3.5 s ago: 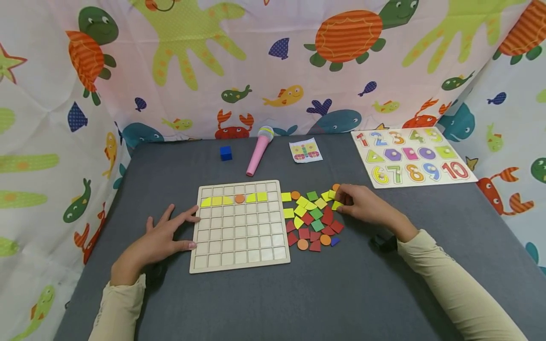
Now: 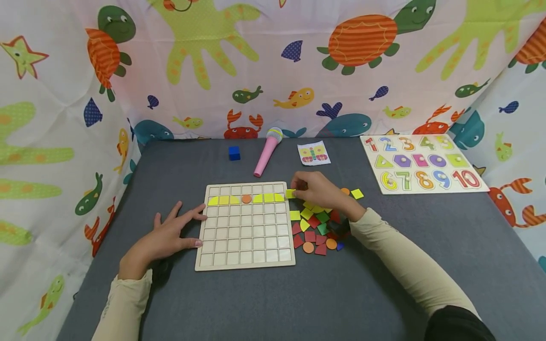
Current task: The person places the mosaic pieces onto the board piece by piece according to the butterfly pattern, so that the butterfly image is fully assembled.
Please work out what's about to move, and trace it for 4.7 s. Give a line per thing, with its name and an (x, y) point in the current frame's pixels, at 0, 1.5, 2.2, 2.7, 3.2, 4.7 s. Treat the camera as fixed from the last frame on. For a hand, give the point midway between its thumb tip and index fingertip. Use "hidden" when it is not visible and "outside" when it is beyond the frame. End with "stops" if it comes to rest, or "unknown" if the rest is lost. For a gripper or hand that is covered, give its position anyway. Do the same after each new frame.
yellow square tile: (291, 194) (210, 210) stops
orange round tile: (305, 196) (305, 196) (305, 196) (307, 195) (308, 194) (228, 202)
right hand: (293, 192) (219, 208) (244, 202) (283, 190) (307, 193) (233, 200)

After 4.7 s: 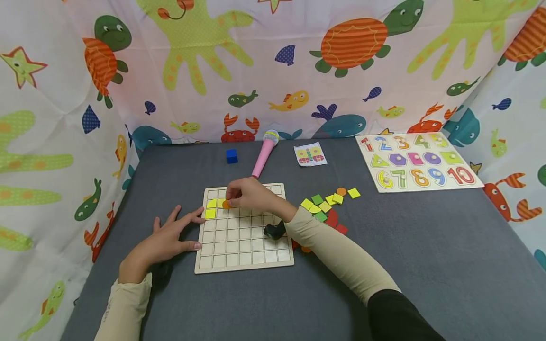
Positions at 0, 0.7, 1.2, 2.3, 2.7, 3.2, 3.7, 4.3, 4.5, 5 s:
yellow square tile: (293, 216) (293, 216) hidden (292, 216) (294, 213) (275, 202) (242, 205) (232, 212) stops
right hand: (231, 202) (224, 210) (231, 208) (291, 212) (296, 213) (278, 199) (246, 202) (236, 208) (236, 210) (252, 208)

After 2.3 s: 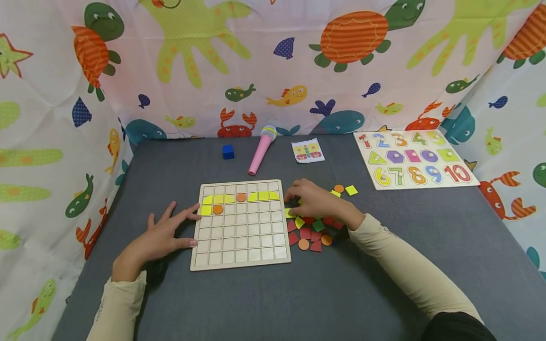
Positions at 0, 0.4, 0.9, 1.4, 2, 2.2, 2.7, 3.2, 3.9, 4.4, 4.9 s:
yellow square tile: (289, 213) (292, 210) (272, 198) (239, 202) (229, 209) stops
green square tile: (315, 196) (315, 196) (315, 196) (315, 196) (315, 196) (315, 196) (315, 196) (315, 196) (315, 196) (314, 193) (280, 198)
right hand: (289, 209) (293, 210) (276, 195) (243, 199) (233, 204) (233, 206) (249, 205) (286, 193) (317, 197) (317, 191) (283, 195)

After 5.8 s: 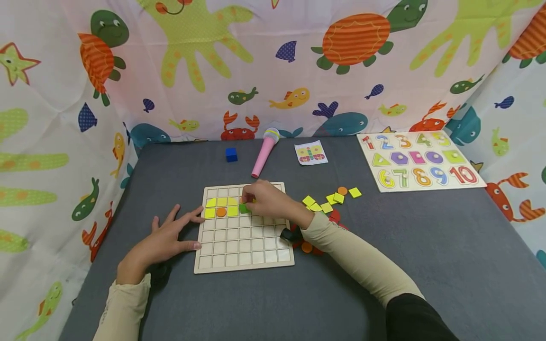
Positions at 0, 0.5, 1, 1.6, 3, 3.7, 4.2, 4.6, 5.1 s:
yellow square tile: (309, 201) (309, 201) (309, 201) (309, 201) (294, 198) (256, 206) stops
right hand: (247, 204) (247, 207) (270, 203) (311, 194) (296, 196) (260, 204) (257, 206) (259, 207) (287, 202)

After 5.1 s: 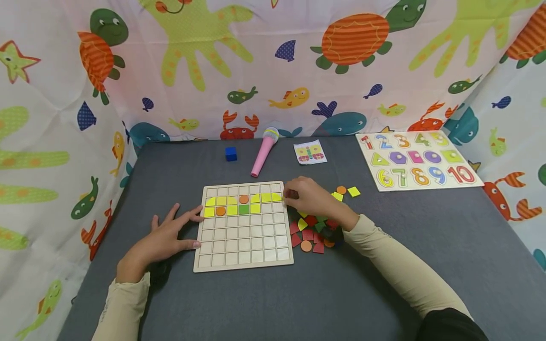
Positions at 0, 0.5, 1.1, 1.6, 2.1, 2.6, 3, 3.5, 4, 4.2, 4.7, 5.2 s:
orange round tile: (341, 189) (342, 190) (343, 190) (345, 193) (323, 186) (283, 195) (266, 206) stops
right hand: (286, 201) (324, 189) (340, 191) (341, 193) (324, 184) (287, 193) (270, 204) (268, 206) (282, 204) (297, 200) (331, 197) (340, 196)

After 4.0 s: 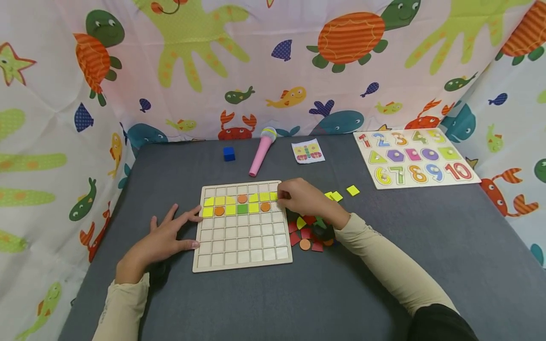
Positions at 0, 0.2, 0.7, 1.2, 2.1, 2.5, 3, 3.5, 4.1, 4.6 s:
yellow square tile: (336, 196) (336, 196) (336, 196) (340, 195) (280, 195) (276, 205) stops
yellow square tile: (302, 210) (302, 210) (302, 210) (302, 210) (302, 210) (302, 210) (302, 210) (302, 210) (300, 206) (254, 204)
right hand: (281, 203) (296, 198) (329, 195) (338, 194) (284, 193) (276, 203) (277, 204) (293, 208) (302, 206) (260, 202)

